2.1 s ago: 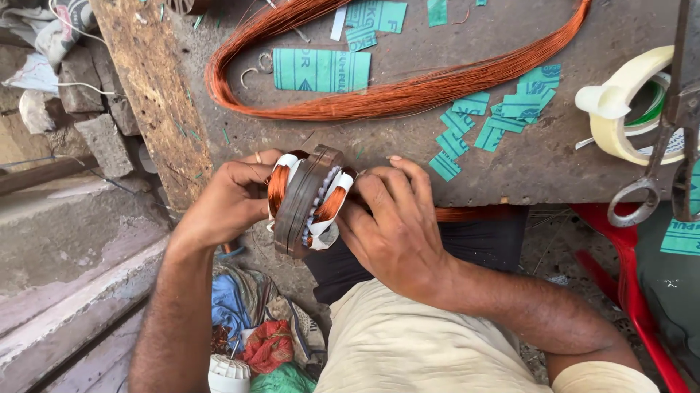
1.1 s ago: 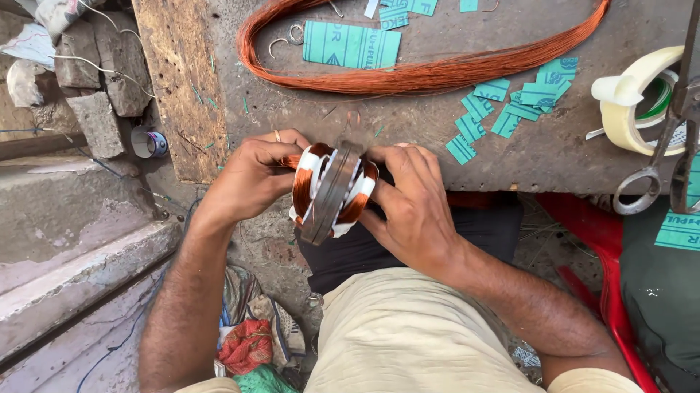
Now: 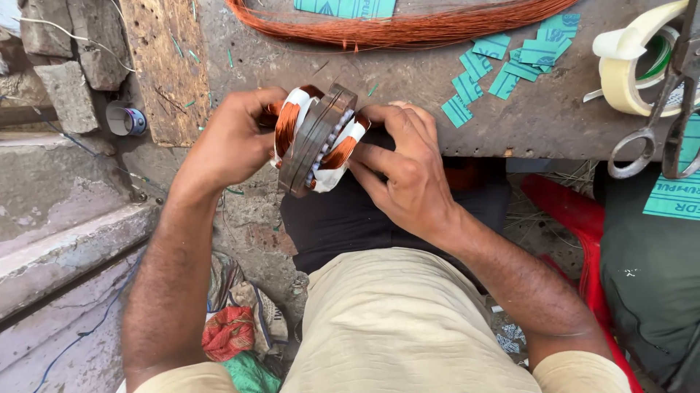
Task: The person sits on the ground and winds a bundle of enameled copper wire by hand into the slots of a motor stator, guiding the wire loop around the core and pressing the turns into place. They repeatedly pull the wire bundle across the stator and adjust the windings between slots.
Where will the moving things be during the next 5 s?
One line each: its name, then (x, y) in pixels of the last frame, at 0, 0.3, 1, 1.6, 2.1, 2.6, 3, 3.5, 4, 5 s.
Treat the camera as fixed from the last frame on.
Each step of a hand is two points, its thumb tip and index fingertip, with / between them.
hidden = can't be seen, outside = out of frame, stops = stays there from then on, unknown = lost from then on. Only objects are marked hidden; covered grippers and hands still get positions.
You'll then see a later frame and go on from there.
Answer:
looped copper wire bundle: (464, 175) (469, 183) (475, 177) (406, 167) (388, 162) (380, 157) (369, 147) (454, 179) (460, 180) (465, 178)
small green insulation paper piece: (456, 110) (456, 110) (456, 110) (453, 131) (401, 186) (381, 181) (363, 165) hidden hidden hidden
left hand: (300, 135)/(300, 127) (297, 134)/(300, 122) (301, 125)/(303, 113) (291, 121)/(299, 107) (305, 118)/(302, 115) (308, 117)/(303, 116) (307, 121)/(302, 115) (305, 119)/(300, 115) (307, 117)/(298, 115) (306, 115)/(304, 107)
right hand: (350, 167)/(350, 149) (347, 166)/(349, 154) (360, 164)/(361, 152) (454, 153)/(461, 134) (409, 194)/(418, 182) (377, 196)/(382, 176) (357, 178)/(360, 165) (350, 167)/(349, 156) (349, 168)/(350, 157) (354, 153)/(359, 149)

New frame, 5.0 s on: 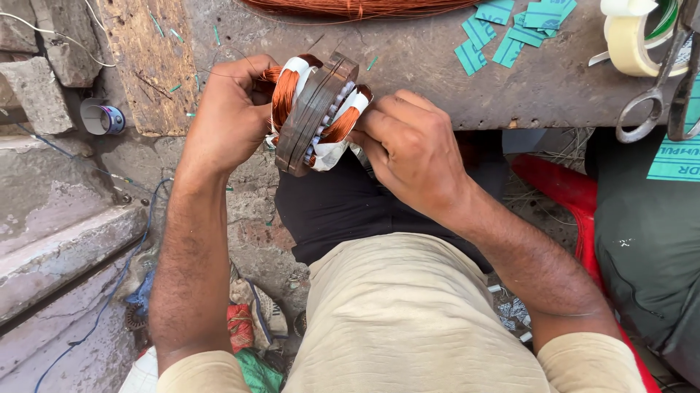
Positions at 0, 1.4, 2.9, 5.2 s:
motor stator with copper windings: (316, 115) (320, 104) (318, 105) (295, 121)
looped copper wire bundle: (468, 153) (473, 147) (480, 143) (364, 146)
left hand: (301, 99)/(298, 90) (298, 117)/(305, 73) (301, 113)/(308, 72) unknown
right hand: (354, 134)/(359, 128) (365, 145)/(351, 124) (370, 143)/(359, 127) (373, 100)/(348, 91)

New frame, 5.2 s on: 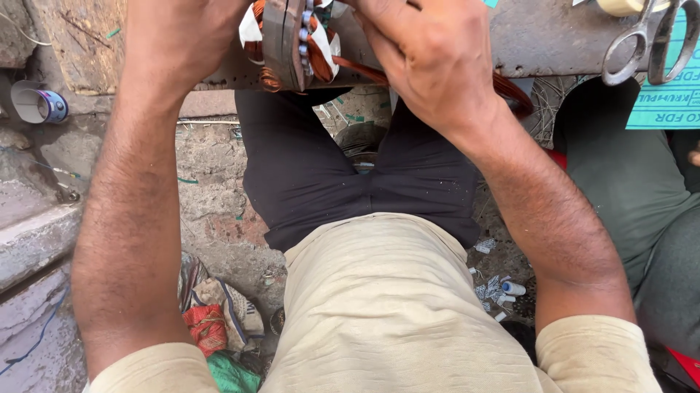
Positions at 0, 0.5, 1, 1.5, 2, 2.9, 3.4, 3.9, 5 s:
motor stator with copper windings: (289, 38) (282, 38) (287, 34) (283, 35) (289, 37) (288, 36) (300, 19) (313, 10) (318, 22)
looped copper wire bundle: (366, 72) (366, 74) (367, 69) (367, 75) (510, 76) (504, 85) (418, 75) (437, 75) (455, 66)
small green insulation paper piece: (450, 21) (450, 21) (450, 21) (450, 21) (450, 21) (450, 21) (450, 21) (482, 61) (389, 172)
right hand: (377, 17)/outside (374, 16)/outside (370, 10)/outside (372, 9)/outside (371, 16)/outside (359, 7)/outside outside (493, 65)/(500, 50) (399, 173)/(408, 141)

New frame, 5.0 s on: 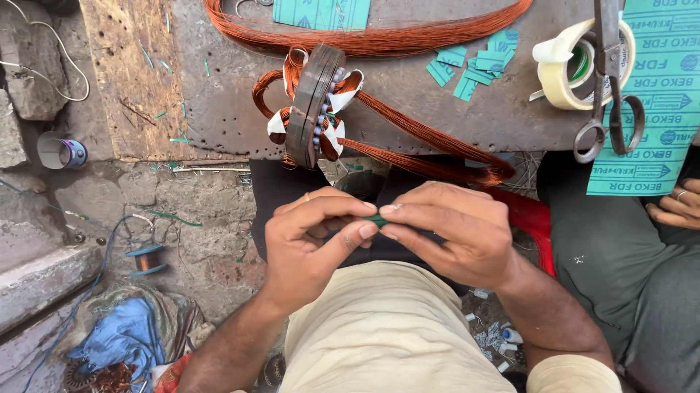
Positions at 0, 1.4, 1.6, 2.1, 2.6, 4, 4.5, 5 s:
motor stator with copper windings: (315, 106) (309, 102) (307, 104) (307, 105) (307, 107) (308, 111) (297, 108) (289, 108)
looped copper wire bundle: (427, 147) (479, 162) (478, 163) (481, 165) (479, 167) (388, 161) (383, 160) (375, 153)
left hand: (367, 226)/(367, 206) (273, 69)/(276, 54) (279, 65)/(281, 58) (280, 66)/(282, 66) (279, 70)/(276, 71) (280, 64)/(285, 64) (274, 65)/(276, 68) (271, 61)/(259, 78)
right hand: (382, 231)/(388, 206) (362, 100)/(359, 91) (359, 101)/(357, 93) (356, 99)/(356, 97) (352, 97)/(359, 98) (358, 87)/(361, 92) (352, 91)/(353, 97) (354, 93)/(351, 92)

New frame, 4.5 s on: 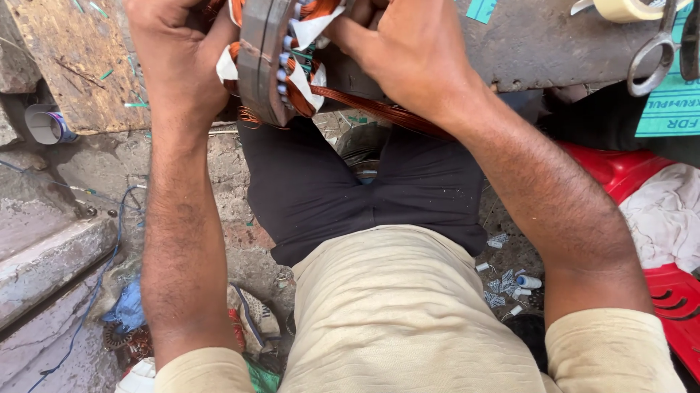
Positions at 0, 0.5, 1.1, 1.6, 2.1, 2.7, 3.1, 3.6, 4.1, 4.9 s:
motor stator with copper windings: (271, 55) (261, 55) (268, 50) (264, 43) (283, 47) (277, 57) (259, 45) (248, 48) (254, 43) (255, 43)
looped copper wire bundle: (383, 110) (373, 102) (372, 107) (435, 113) (471, 115) (452, 122) (427, 132) (442, 128) (463, 111) (452, 108)
left hand: outside/(236, 2) outside/(220, 20) (257, 16)/outside (282, 18)/outside (305, 33)/outside (284, 38)/outside (243, 21)/outside (244, 23)/(228, 17) (254, 10)/(240, 3) (249, 13)/outside
right hand: (335, 22)/(338, 31) (336, 24)/(334, 24) (385, 51)/(380, 35) (512, 153)/(512, 143) (629, 188)/(616, 182) (585, 188)/(578, 178) (575, 200)/(566, 191) (561, 207)/(551, 197) (601, 161)/(604, 156) (570, 166)/(577, 161)

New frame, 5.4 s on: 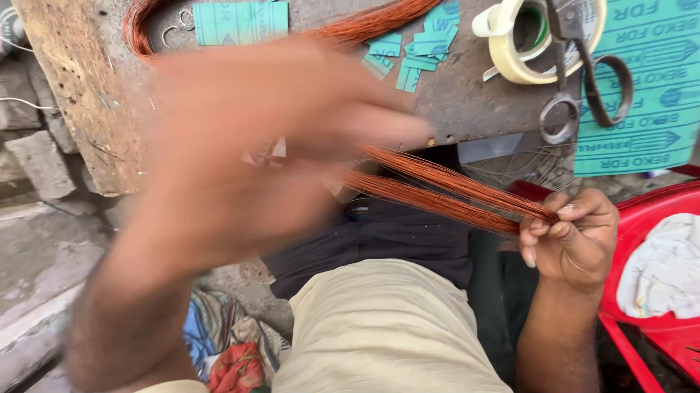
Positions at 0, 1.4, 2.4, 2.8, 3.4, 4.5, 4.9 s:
motor stator with copper windings: (271, 151) (271, 151) (271, 151) (271, 151) (231, 121) (243, 142) (242, 142)
looped copper wire bundle: (443, 191) (419, 188) (489, 45) (427, 123) (366, 107) (373, 178) (369, 201)
left hand: (347, 98)/(353, 79) (679, 96)/(599, 66) outside unknown
right hand: (567, 228)/(566, 221) (530, 229)/(487, 192) (435, 80)/(421, 50) (328, 167)/(323, 151) (302, 169)/(292, 152) (310, 171)/(300, 168) (301, 184)/(296, 157)

